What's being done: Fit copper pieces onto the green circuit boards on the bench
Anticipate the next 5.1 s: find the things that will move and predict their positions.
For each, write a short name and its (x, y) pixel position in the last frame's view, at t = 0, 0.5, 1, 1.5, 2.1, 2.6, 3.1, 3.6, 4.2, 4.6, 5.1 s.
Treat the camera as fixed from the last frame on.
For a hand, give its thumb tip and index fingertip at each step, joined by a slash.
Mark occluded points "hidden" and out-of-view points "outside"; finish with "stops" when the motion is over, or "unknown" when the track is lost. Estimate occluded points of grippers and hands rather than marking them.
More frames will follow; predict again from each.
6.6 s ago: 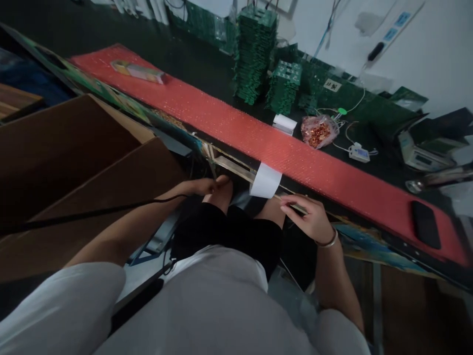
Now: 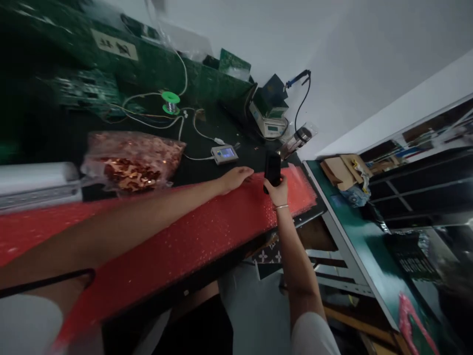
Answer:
black smartphone: (272, 171) (256, 175) (256, 175) (256, 174) stops
left hand: (256, 170)/(256, 175) (251, 171)/(256, 167) (251, 172)/(254, 169) (249, 172)/(254, 169) (249, 172)/(253, 168) (251, 172)/(252, 168) (251, 172)/(252, 169) (256, 188)/(264, 165) (254, 186)/(261, 167) stops
right hand: (261, 178)/(274, 175) (261, 189)/(267, 178) (262, 187)/(261, 175) (257, 195)/(257, 185) (263, 184)/(265, 177) (265, 185)/(262, 178) (268, 185)/(265, 176) (266, 191)/(268, 177) (263, 192)/(267, 176) stops

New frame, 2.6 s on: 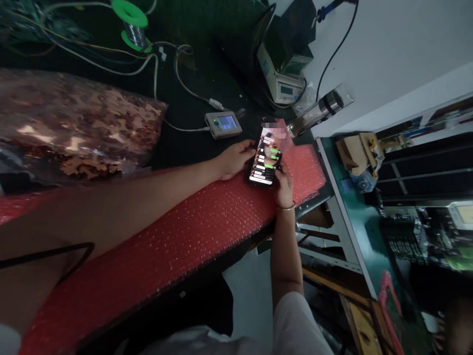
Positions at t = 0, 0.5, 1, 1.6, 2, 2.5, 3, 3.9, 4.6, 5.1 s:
black smartphone: (266, 154) (267, 154) (272, 155) (271, 155) (270, 156) (270, 155) (270, 156) (271, 157) (266, 164) (265, 166)
left hand: (260, 153)/(261, 148) (260, 153)/(261, 149) (267, 178)/(280, 145) (264, 174)/(274, 147) (262, 172)/(271, 147) (262, 171)/(271, 146) (263, 170)/(271, 147) (265, 170)/(272, 149) (262, 140)/(268, 147) (260, 136)/(268, 145)
right hand: (276, 170)/(272, 160) (279, 171)/(275, 158) (276, 178)/(279, 159) (273, 179)/(278, 159) (271, 179)/(278, 159) (270, 181)/(279, 161) (270, 181)/(278, 160) (277, 171)/(279, 164) (283, 170)/(277, 164) (281, 171)/(275, 165)

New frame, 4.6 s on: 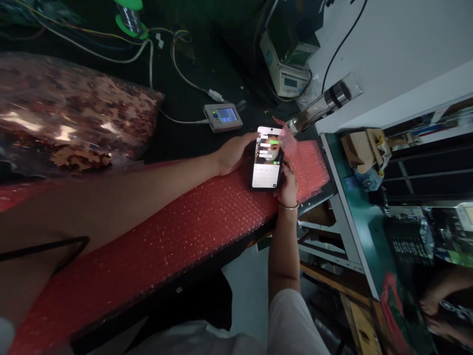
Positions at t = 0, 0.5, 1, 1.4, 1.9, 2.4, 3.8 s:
left hand: (263, 133)/(269, 141) (260, 128)/(269, 139) (261, 140)/(267, 145) (262, 151)/(267, 151) (261, 151)/(267, 151) (261, 151)/(267, 151) (267, 167)/(285, 143)
right hand: (284, 165)/(278, 159) (282, 166)/(276, 160) (284, 166)/(278, 160) (281, 166)/(278, 160) (268, 175)/(276, 161) (267, 177)/(275, 161) (279, 176)/(278, 167)

